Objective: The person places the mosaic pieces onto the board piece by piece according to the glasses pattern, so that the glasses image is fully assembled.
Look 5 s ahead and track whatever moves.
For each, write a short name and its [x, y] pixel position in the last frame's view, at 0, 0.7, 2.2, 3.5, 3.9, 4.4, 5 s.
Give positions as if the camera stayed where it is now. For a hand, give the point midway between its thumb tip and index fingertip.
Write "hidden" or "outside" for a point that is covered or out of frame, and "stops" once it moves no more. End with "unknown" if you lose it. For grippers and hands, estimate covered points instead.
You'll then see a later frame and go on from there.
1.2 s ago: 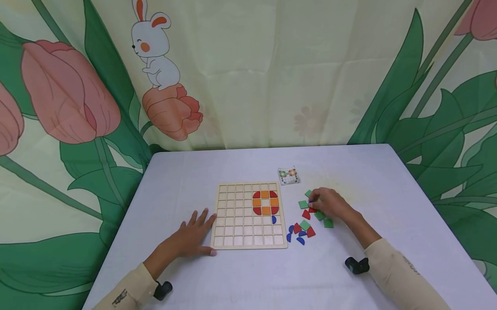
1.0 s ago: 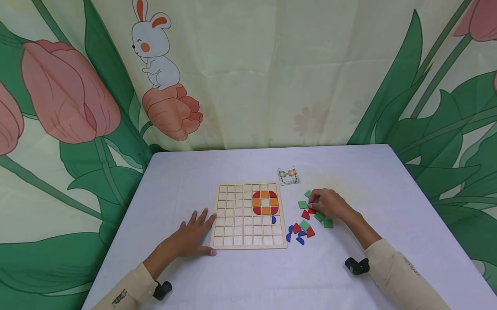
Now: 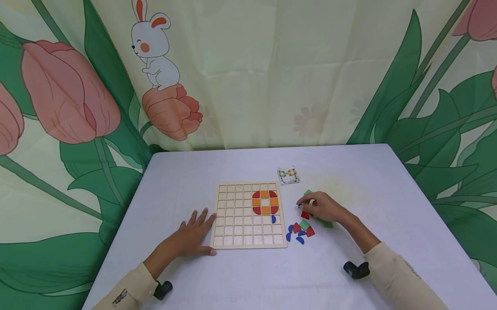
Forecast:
blue semicircle tile: [301, 207] [287, 215] [278, 229] stops
right hand: [302, 207] [286, 218] [281, 231] [300, 242] [300, 246] [300, 247] [295, 241]

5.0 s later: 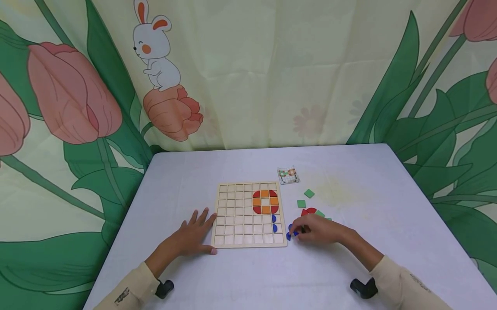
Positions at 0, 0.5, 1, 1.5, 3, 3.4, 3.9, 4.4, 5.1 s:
blue semicircle tile: [297, 232] [282, 229] [271, 235] stops
right hand: [295, 239] [282, 234] [271, 240] [270, 241] [280, 235] [293, 216] [311, 193] [310, 193] [303, 197]

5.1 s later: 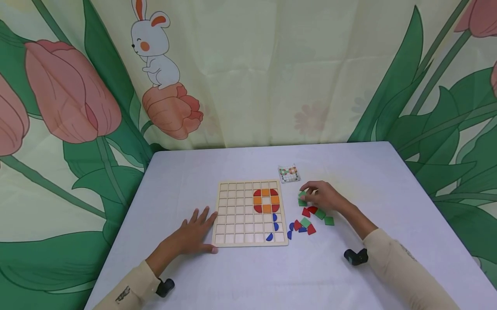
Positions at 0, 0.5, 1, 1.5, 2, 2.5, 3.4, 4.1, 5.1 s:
green square tile: [303, 195] [295, 197] [283, 198] [267, 198] [257, 198] [251, 199] stops
right hand: [304, 196] [298, 198] [287, 198] [271, 198] [259, 199] [253, 199] [250, 203] [270, 195] [303, 201]

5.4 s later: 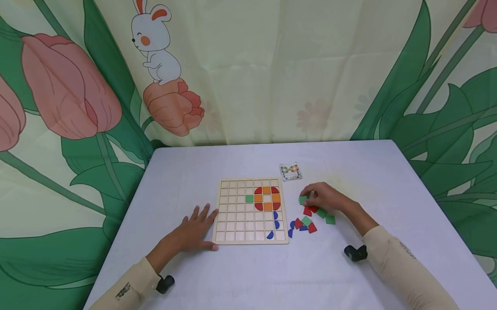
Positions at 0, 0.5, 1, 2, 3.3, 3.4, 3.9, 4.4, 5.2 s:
green square tile: [303, 200] [296, 197] [281, 194] [251, 193] [240, 199] stops
right hand: [304, 201] [296, 198] [284, 195] [253, 194] [242, 201] [242, 200] [263, 196] [304, 204] [313, 211]

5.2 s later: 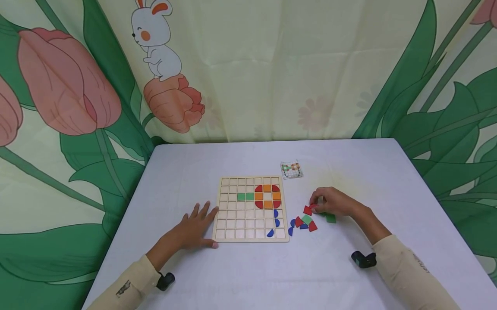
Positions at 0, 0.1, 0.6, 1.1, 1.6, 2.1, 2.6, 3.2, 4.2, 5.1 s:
red quarter-circle tile: [313, 206] [313, 205] [308, 198] [297, 196] [277, 193] [257, 191] [245, 189] [241, 188] stops
right hand: [314, 209] [313, 210] [307, 204] [296, 199] [276, 197] [257, 194] [245, 190] [242, 189] [244, 189] [251, 187]

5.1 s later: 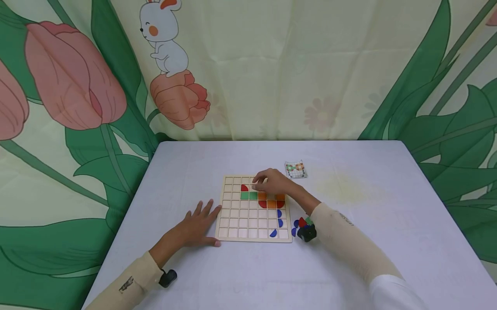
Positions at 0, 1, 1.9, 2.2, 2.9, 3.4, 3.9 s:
green square tile: hidden [326, 212] [318, 207] [296, 198] [250, 190] [240, 187] [236, 187]
right hand: [256, 187] [323, 210] [318, 208] [295, 198] [252, 190] [242, 186] [238, 189]

